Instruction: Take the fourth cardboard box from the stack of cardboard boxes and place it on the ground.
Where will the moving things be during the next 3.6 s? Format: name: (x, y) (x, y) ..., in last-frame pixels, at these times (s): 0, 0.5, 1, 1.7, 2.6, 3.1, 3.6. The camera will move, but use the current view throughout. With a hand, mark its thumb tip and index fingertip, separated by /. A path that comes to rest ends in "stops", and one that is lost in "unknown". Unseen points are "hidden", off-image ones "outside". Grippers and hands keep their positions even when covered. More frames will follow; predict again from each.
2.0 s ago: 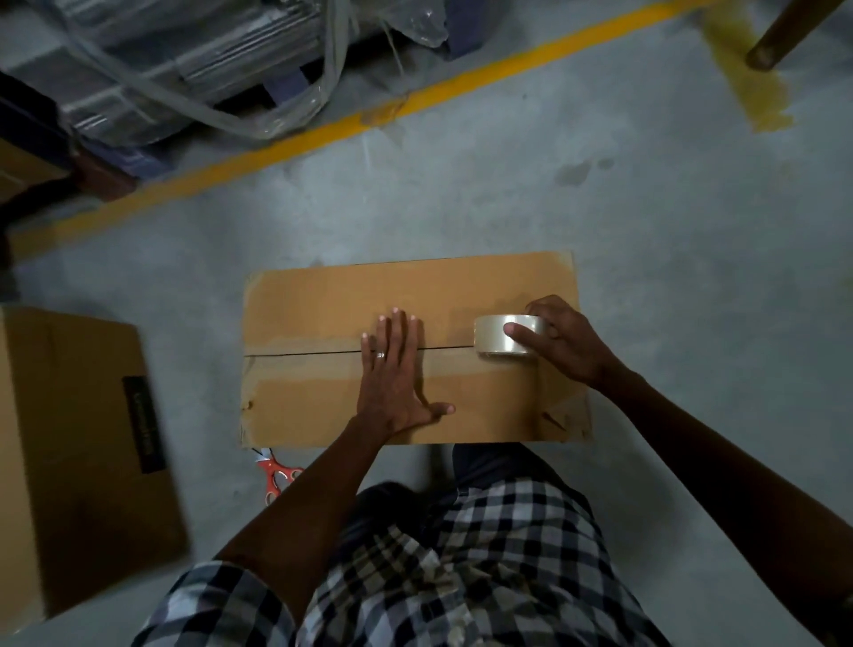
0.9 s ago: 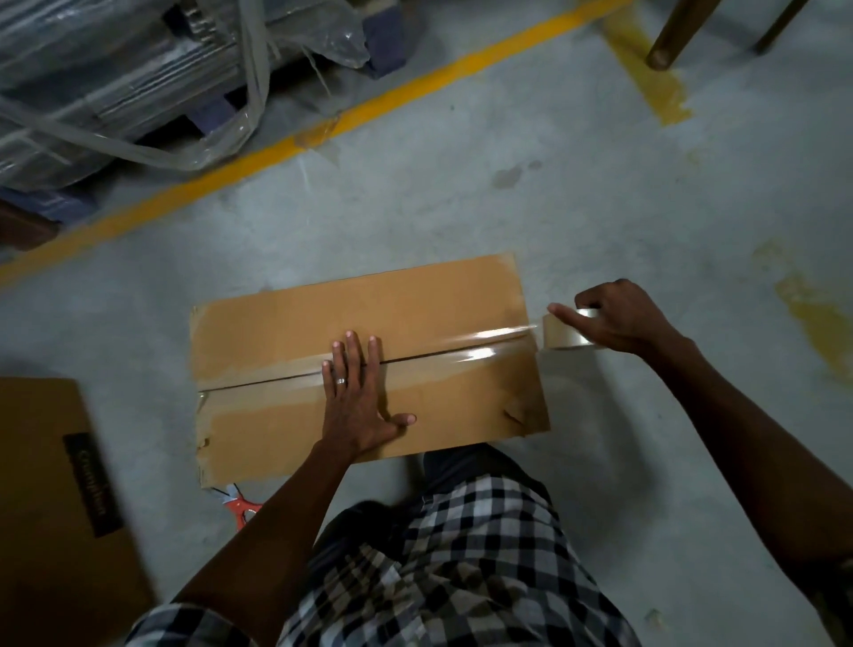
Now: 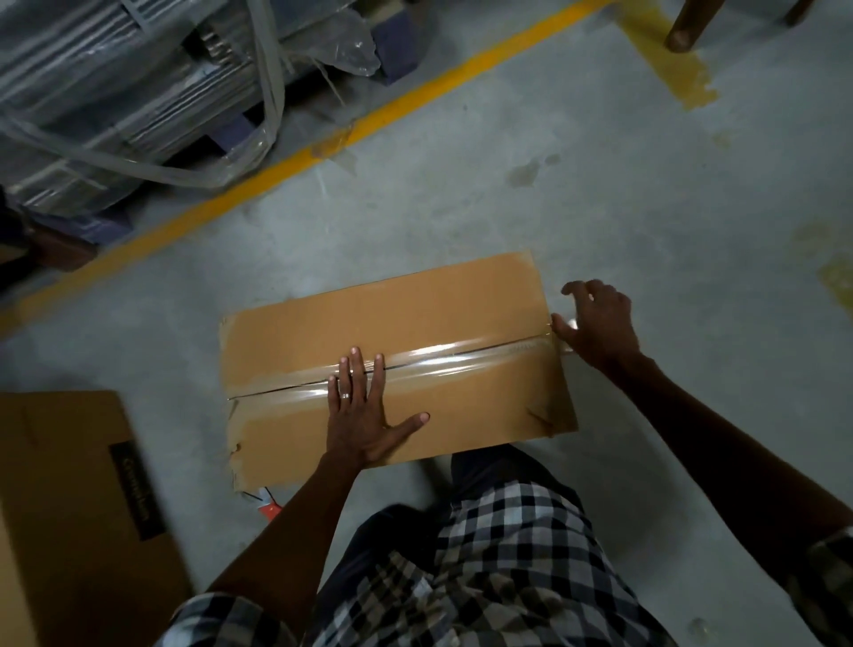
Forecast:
brown cardboard box with center seam: (395, 367) (395, 367) (395, 367) (395, 367) (307, 322) (292, 270) (281, 261)
roll of clear packing tape: (576, 334) (583, 334) (583, 334) (583, 334) (457, 388) (391, 416) (381, 409)
left hand: (424, 416)/(376, 355) (338, 400)/(312, 367) (308, 400)/(256, 388) (231, 393)/(231, 413) (386, 369)/(308, 386) (292, 355)/(254, 332) (330, 396)/(300, 362)
right hand: (560, 312)/(571, 298) (405, 409)/(397, 365) (497, 385)/(510, 337) (521, 371)/(560, 332) (449, 311)/(468, 300) (382, 371)/(401, 360) (378, 392)/(403, 409)

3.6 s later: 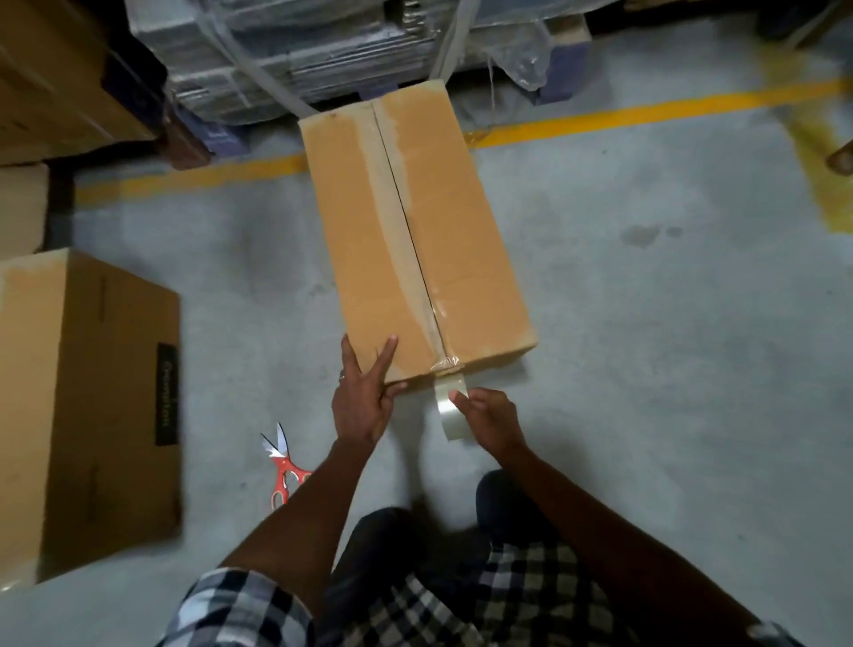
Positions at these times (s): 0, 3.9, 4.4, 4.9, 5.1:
brown cardboard box with center seam: (413, 233) (421, 258) stops
roll of clear packing tape: (454, 411) (448, 446) stops
orange-handled scissors: (285, 467) hidden hidden (515, 380) (497, 389)
left hand: (405, 379)/(389, 336) (448, 428)/(451, 410) (447, 432)/(455, 411) stops

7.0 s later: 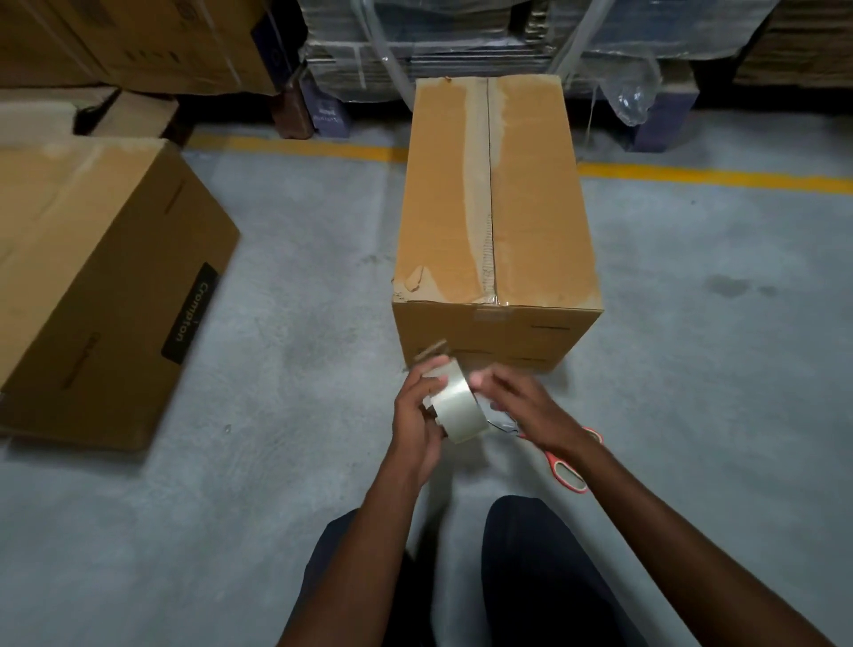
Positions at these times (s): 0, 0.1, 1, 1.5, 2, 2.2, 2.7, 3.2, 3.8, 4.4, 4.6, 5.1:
roll of clear packing tape: (454, 400) (460, 386) (482, 247) (570, 275) (576, 276) (580, 282) (593, 292) (672, 307) (638, 324) (651, 325) stops
left hand: (448, 383)/(453, 360) (452, 362)/(453, 348) (366, 249)/(371, 261) (374, 291)/(383, 303) (381, 299)/(345, 286) (430, 313)/(415, 268) (433, 347)/(413, 276) (432, 352)/(412, 275) (434, 355)/(412, 276) (449, 319)/(470, 288) (414, 318)/(443, 292) (384, 315)/(408, 292)
right hand: (467, 387)/(470, 391) (449, 454)/(456, 400) (479, 284)/(490, 247) (578, 301)/(577, 270) (558, 305)/(573, 270) (559, 312)/(575, 265) (604, 308)/(607, 268) (667, 322)/(675, 284) (642, 338)/(651, 309) (482, 317)/(480, 308) (519, 323)/(522, 311) (599, 327)/(602, 314)

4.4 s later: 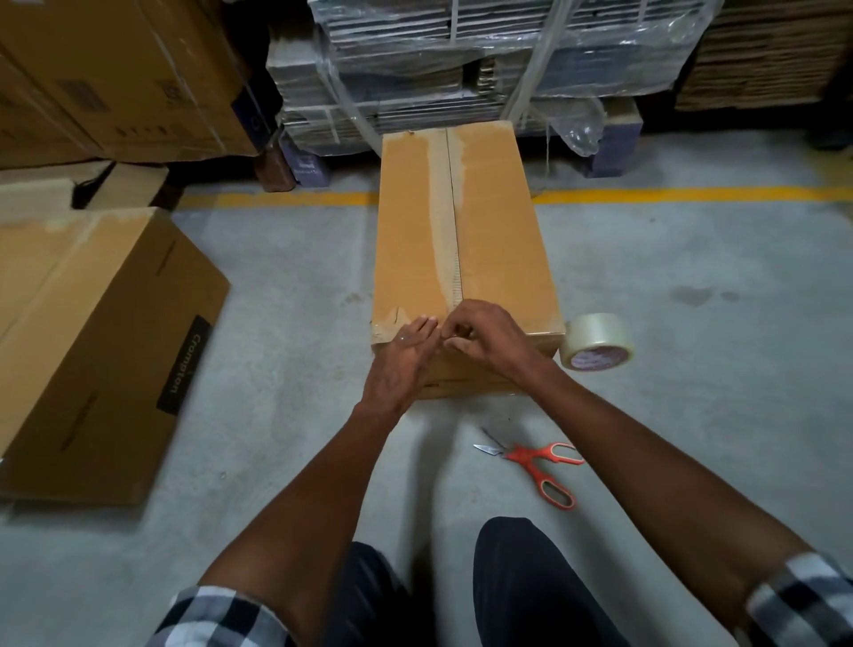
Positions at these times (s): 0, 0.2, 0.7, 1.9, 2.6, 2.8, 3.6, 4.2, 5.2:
roll of clear packing tape: (596, 343) (596, 343) (596, 343) (603, 338) (633, 338) (622, 340) (640, 327) (644, 327) (644, 319)
orange-handled scissors: (526, 458) (526, 458) (526, 458) (526, 458) (526, 458) (526, 458) (527, 470) (598, 407) (599, 382)
left hand: (422, 353)/(437, 322) (389, 354)/(413, 328) (361, 354)/(380, 330) (567, 319)/(566, 332) (613, 325)/(602, 341) (610, 344)/(587, 343) (615, 322)/(609, 332) (615, 320)/(609, 332) (628, 319)/(616, 326)
right hand: (450, 349)/(447, 340) (486, 351)/(486, 340) (560, 348)/(560, 337) (615, 351)/(584, 359) (621, 330)/(652, 340) (631, 338)/(641, 341) (549, 500)/(566, 479) (591, 409)/(581, 452) (579, 395)/(598, 435)

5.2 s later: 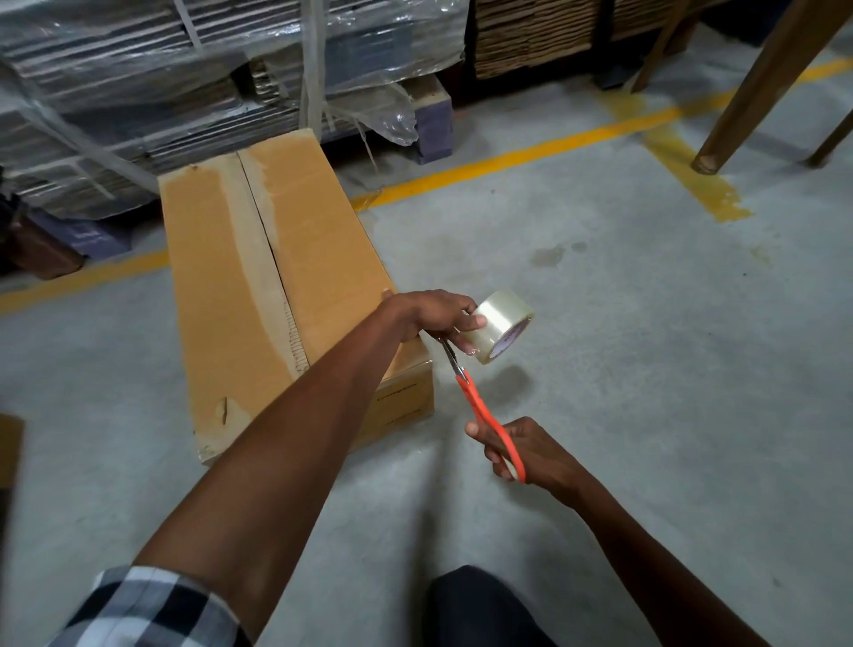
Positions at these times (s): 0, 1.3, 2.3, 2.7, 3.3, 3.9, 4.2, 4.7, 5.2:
brown cardboard box with center seam: (284, 293) (286, 313) (193, 419) (225, 398) (332, 314) (237, 335) (245, 342) (252, 348) (260, 364)
roll of clear packing tape: (497, 327) (266, 291) (194, 395) (65, 412) (143, 401) (227, 414) (37, 394) (99, 422) (158, 448)
orange-handled scissors: (480, 404) (492, 462) stops
left hand: (487, 322)/(480, 331) (258, 313)/(256, 309) (188, 413)/(199, 409) (54, 433)/(70, 427) (133, 421)/(145, 412) (227, 442)/(243, 434) (47, 416)/(58, 412) (94, 448)/(115, 440) (146, 494)/(139, 464)
right hand: (464, 429)/(496, 464) (396, 359)/(427, 337) (310, 371)/(310, 307) (343, 448)/(260, 412) (263, 372)/(369, 353) (320, 371)/(317, 347) (237, 426)/(326, 366) (285, 426)/(345, 341) (213, 455)/(161, 330)

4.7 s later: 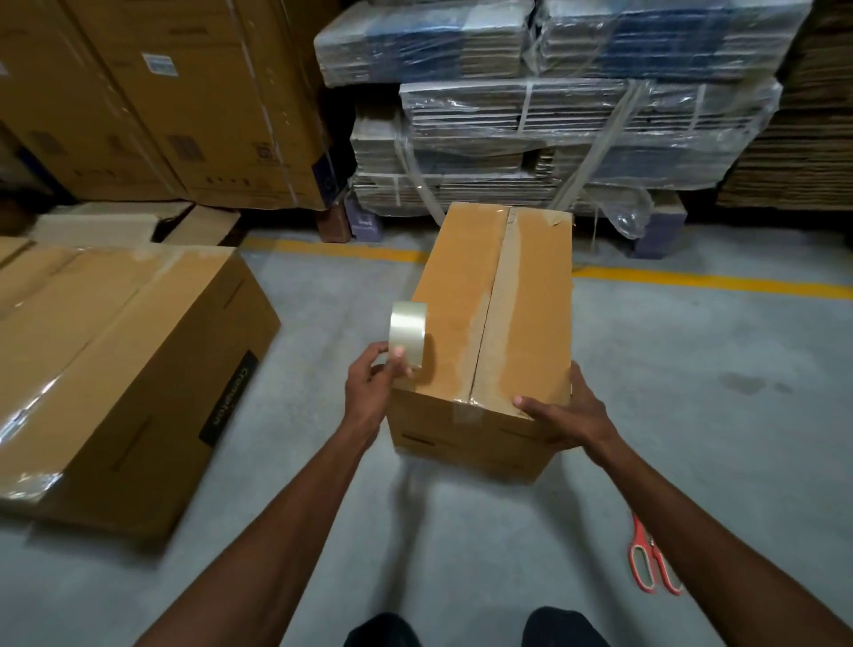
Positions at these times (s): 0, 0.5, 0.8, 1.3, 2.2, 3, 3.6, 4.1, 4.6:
roll of clear packing tape: (407, 335) (449, 367) (474, 351) (474, 370) (588, 416) (598, 419) (658, 422) (635, 445) (648, 448)
left hand: (401, 348)/(404, 351) (434, 389)/(428, 370) (427, 359)/(418, 329) (414, 375)/(419, 377) (384, 411)/(393, 421) (440, 448)/(433, 388) (448, 469)/(426, 388) (459, 478)/(427, 388) (485, 439)/(496, 403)
right hand: (512, 396)/(562, 361) (483, 386)/(482, 294) (485, 369)/(491, 343) (486, 397)/(488, 358) (583, 441)/(585, 401) (590, 448)/(593, 398) (652, 443)/(652, 401) (619, 465)/(639, 432) (517, 442)/(515, 427)

